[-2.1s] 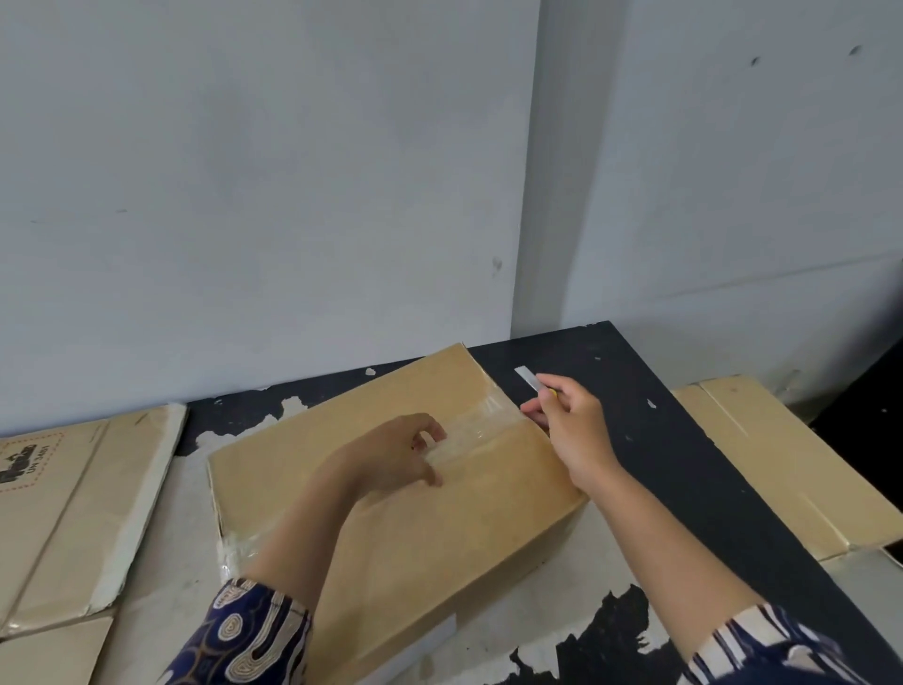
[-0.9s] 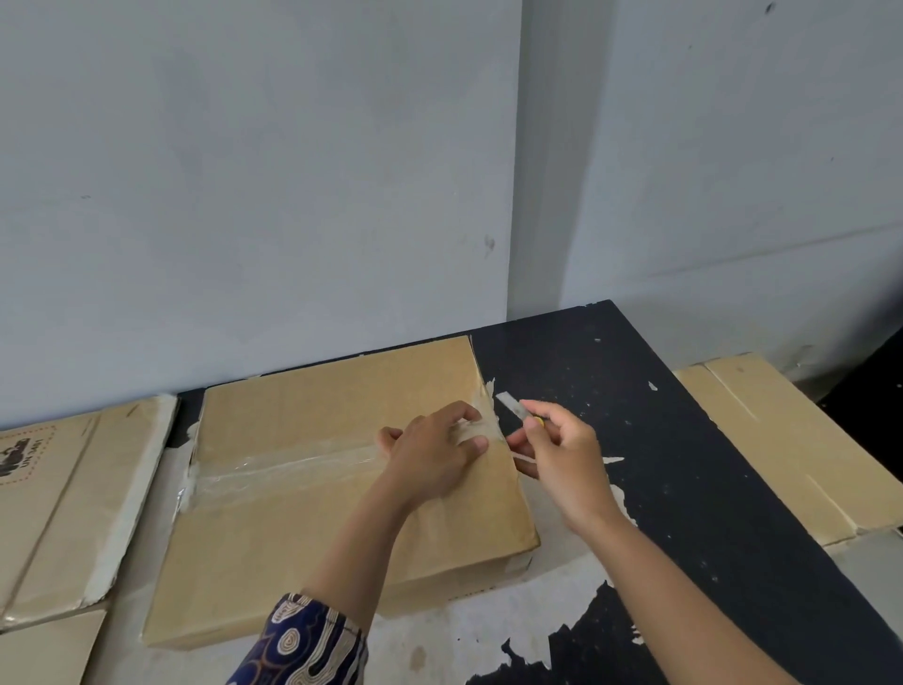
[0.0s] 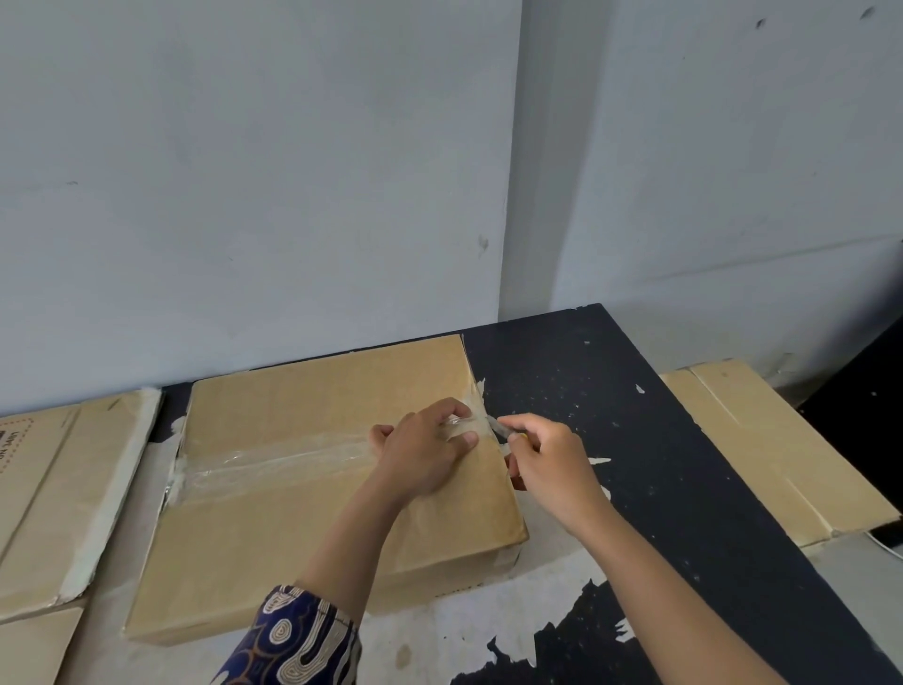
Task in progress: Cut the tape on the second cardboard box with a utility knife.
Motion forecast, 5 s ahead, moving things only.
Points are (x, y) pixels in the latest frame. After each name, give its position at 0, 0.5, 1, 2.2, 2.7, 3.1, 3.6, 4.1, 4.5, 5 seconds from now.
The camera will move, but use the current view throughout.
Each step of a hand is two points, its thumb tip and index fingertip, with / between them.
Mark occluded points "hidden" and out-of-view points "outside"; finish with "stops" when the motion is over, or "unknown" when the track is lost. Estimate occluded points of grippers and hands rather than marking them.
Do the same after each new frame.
yellow utility knife: (519, 438) (528, 417) (516, 416) (515, 421) (516, 420) (514, 422) (513, 418) (514, 419) (511, 408) (513, 416)
left hand: (471, 422)/(471, 412) (443, 405)/(450, 405) (449, 420)/(426, 367) (444, 397)/(406, 396) (444, 396)/(406, 397) (444, 400)/(406, 398) (445, 396)/(407, 396) (444, 394)/(407, 393) (442, 394)/(406, 395) (441, 385)/(408, 394)
right hand: (519, 427)/(498, 411) (532, 415)/(514, 396) (517, 414)/(500, 398) (521, 420)/(498, 405) (526, 412)/(506, 397) (515, 419)/(499, 404) (509, 406)/(495, 396) (510, 410)/(495, 401) (519, 400)/(502, 392) (514, 407)/(497, 400)

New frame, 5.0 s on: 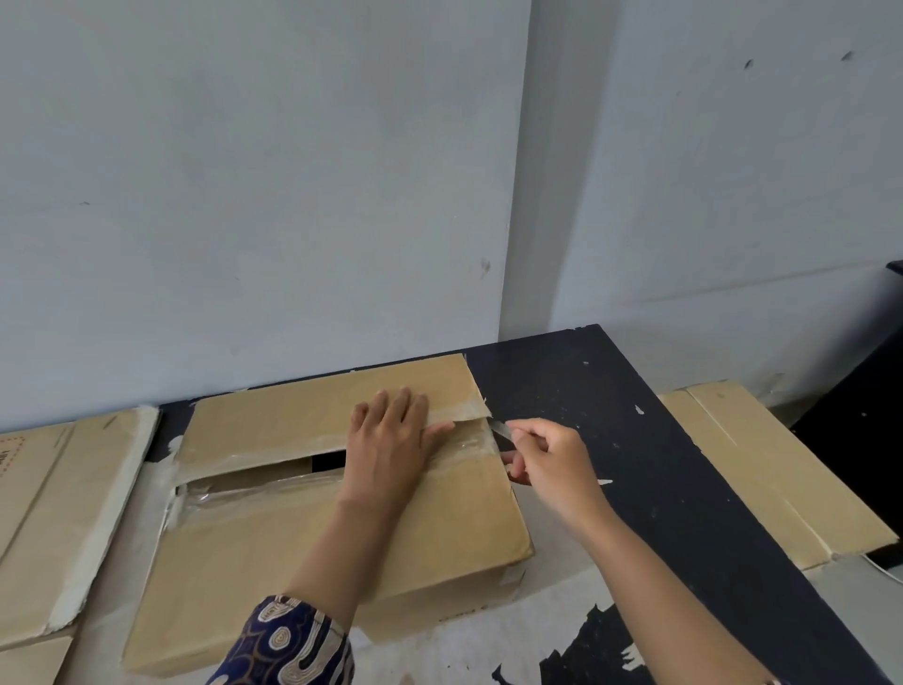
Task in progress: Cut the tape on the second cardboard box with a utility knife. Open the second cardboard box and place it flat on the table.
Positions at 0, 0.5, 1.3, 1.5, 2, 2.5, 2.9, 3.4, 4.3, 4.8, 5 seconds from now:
cardboard box with clear tape: (327, 506) (334, 508) (336, 528) (320, 537) (337, 508) (280, 554) (288, 552) (310, 570) (291, 549) (286, 551) (279, 567)
yellow utility knife: (519, 438) (603, 506) (650, 544) stops
left hand: (448, 406)/(413, 415) (419, 499)/(393, 508) (390, 576)/(379, 534) (355, 584)/(360, 529) (334, 490)/(286, 445) (24, 579)/outside (114, 585)/(125, 542) (196, 533)/(150, 459) (119, 419)/(88, 370) (52, 537)/outside (13, 615)/(18, 591)
right hand: (520, 429)/(502, 422) (601, 504)/(596, 481) (555, 447)/(561, 418) (410, 515)/(414, 445) (511, 359)/(491, 333) (381, 433)/(402, 381) (302, 467)/(342, 473) (429, 649)/(393, 593) (367, 586)/(392, 591) (369, 575)/(393, 565) (337, 561)/(362, 516)

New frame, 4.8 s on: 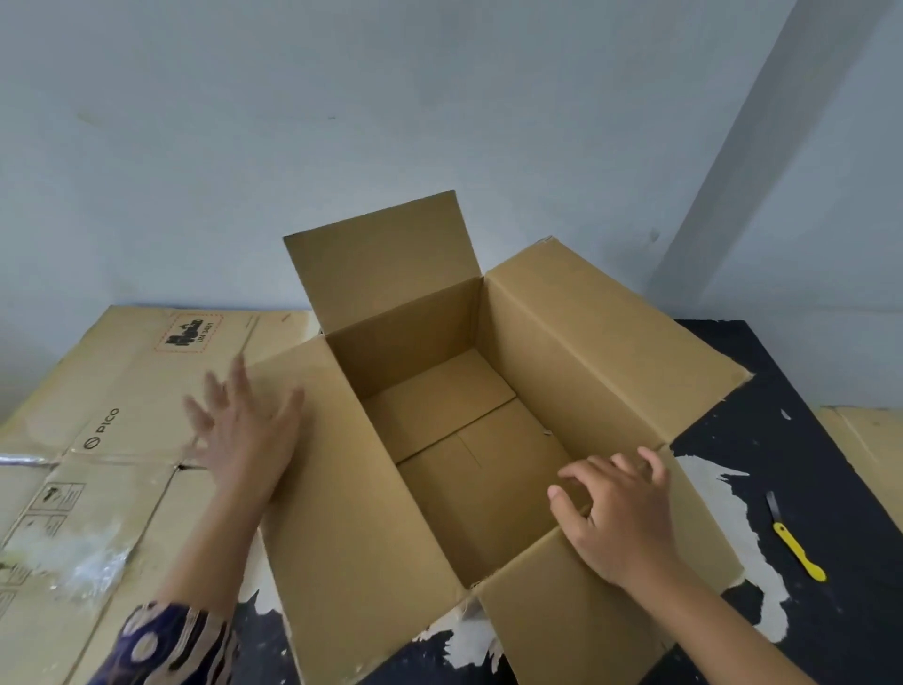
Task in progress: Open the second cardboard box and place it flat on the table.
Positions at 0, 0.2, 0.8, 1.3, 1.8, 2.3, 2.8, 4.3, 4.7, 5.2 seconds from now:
cardboard box with clear tape: (473, 445) (471, 455) (508, 414) (534, 393) (557, 401) (553, 415) (548, 415) (539, 419) (518, 443) (495, 475)
left hand: (297, 386)/(239, 351) (278, 434)/(277, 419) (428, 146)/(416, 140) (380, 349)/(378, 323) (405, 355)/(370, 372) (510, 232)/(496, 219) (498, 316)/(479, 295) (453, 355)/(440, 348) (434, 401)/(324, 375) (442, 443)/(393, 413)
right hand: (550, 481)/(556, 483) (529, 461)/(537, 434) (514, 202)/(444, 239) (716, 259)/(673, 232) (731, 295)/(735, 200) (596, 235)/(621, 240) (545, 284)/(613, 226) (649, 367)/(691, 349) (617, 399)/(659, 376) (580, 447)/(599, 415)

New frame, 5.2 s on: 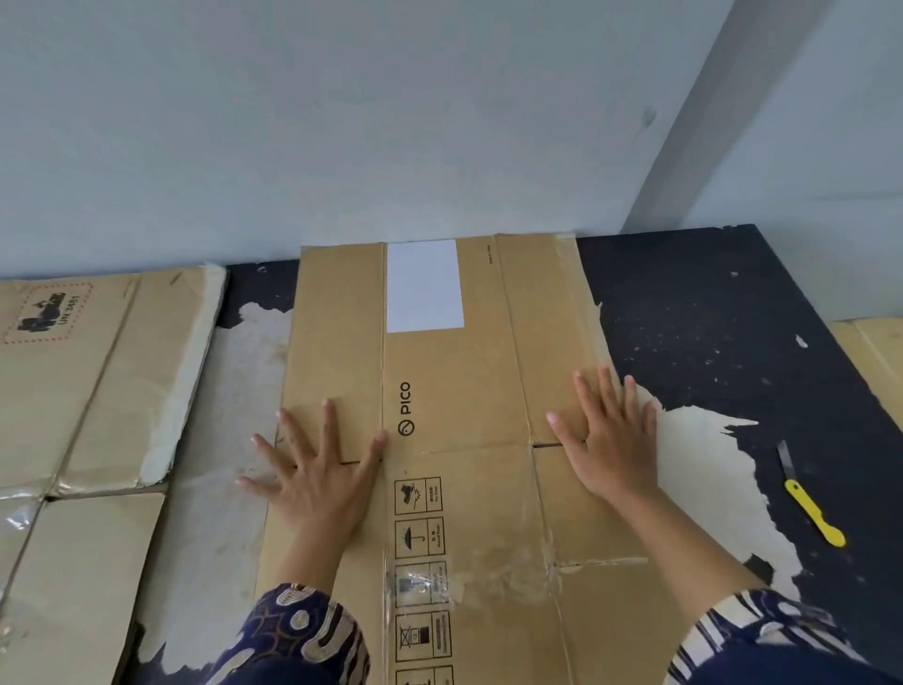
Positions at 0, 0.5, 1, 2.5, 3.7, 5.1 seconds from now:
cardboard box with clear tape: (454, 459) (451, 473) (445, 499) outside outside outside
left hand: (384, 429)/(322, 395) (428, 468)/(392, 409) (396, 453)/(337, 417) outside outside (440, 515)/(416, 443)
right hand: (557, 416)/(580, 367) (511, 467)/(530, 404) (524, 456)/(593, 407) (234, 439)/(302, 367) (46, 481)/(123, 424) (549, 499)/(567, 435)

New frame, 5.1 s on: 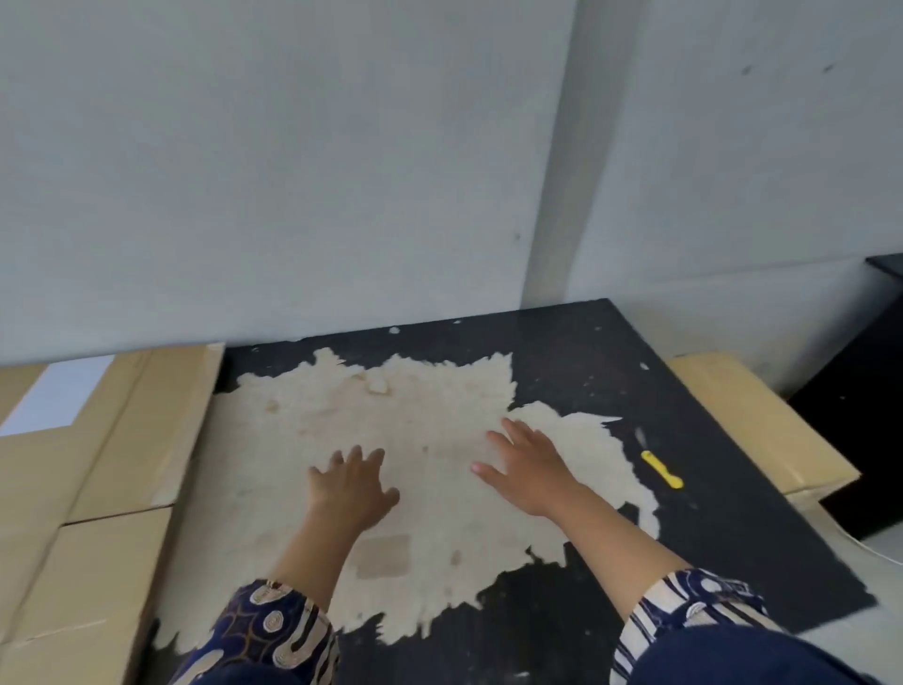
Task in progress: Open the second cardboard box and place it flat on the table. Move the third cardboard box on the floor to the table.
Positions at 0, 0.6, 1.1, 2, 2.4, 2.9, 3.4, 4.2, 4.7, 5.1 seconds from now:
cardboard box with torn, pale patches: hidden hidden (762, 484) (762, 484) (724, 499) (732, 493) (811, 428) outside outside (848, 339)
left hand: (401, 482)/(381, 441) (690, 397)/(664, 352) (876, 385)/(835, 349) (740, 482)/(720, 472) (715, 502)/(698, 517) (730, 500)/(687, 486) (815, 444)/(755, 429) outside outside/(854, 250) (799, 331)/(686, 289)
right hand: (473, 458)/(484, 425) (750, 398)/(755, 379) (891, 385)/(886, 366) (762, 464)/(752, 451) (736, 494)/(732, 476) (741, 494)/(739, 472) (824, 435)/(820, 408) outside outside (820, 292)/(799, 253)

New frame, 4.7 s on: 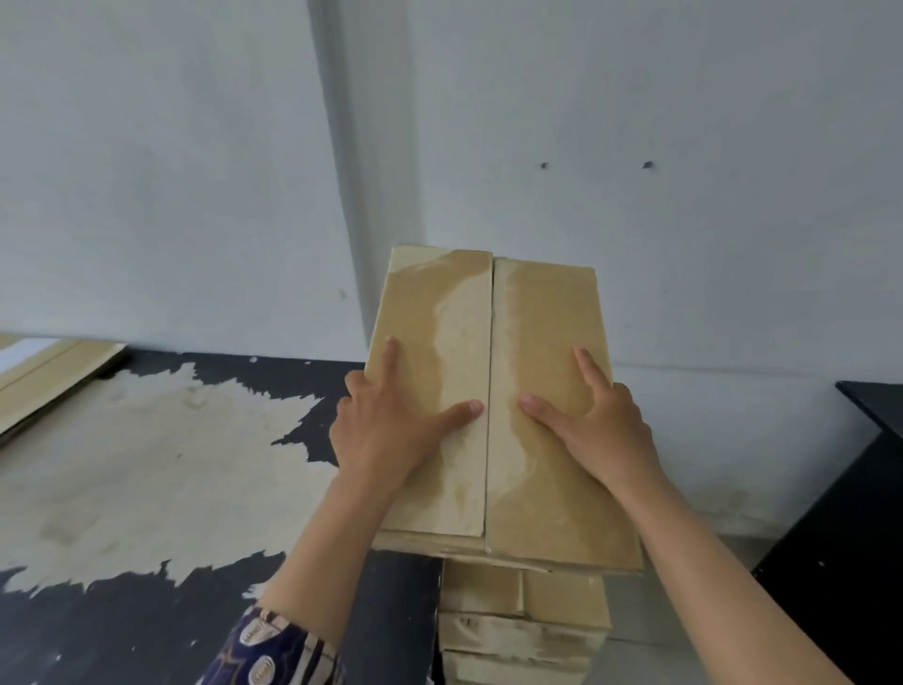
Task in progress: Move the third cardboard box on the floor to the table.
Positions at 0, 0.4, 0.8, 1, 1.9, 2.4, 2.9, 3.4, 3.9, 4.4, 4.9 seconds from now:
cardboard box with torn, pale patches: (490, 410) (286, 404) (130, 406) (121, 423) (113, 405) (63, 397) (117, 392) (102, 388) (96, 393) (100, 422) (111, 420)
left hand: (481, 399)/(390, 331) (289, 393)/(212, 338) (142, 393)/(102, 341) (134, 409)/(106, 366) (151, 405)/(192, 374) (92, 355)/(127, 333) (124, 347)/(174, 335) (114, 351)/(142, 329) (64, 363)/(85, 356) (82, 365)/(118, 372) (164, 382)/(169, 364)
right hand: (521, 389)/(580, 336) (354, 365)/(396, 330) (211, 383)/(258, 356) (185, 409)/(258, 373) (192, 366)/(246, 383) (155, 367)/(222, 361) (198, 356)/(255, 343) (173, 349)/(218, 333) (166, 379)/(232, 385) (149, 407)/(212, 384) (143, 408)/(211, 382)

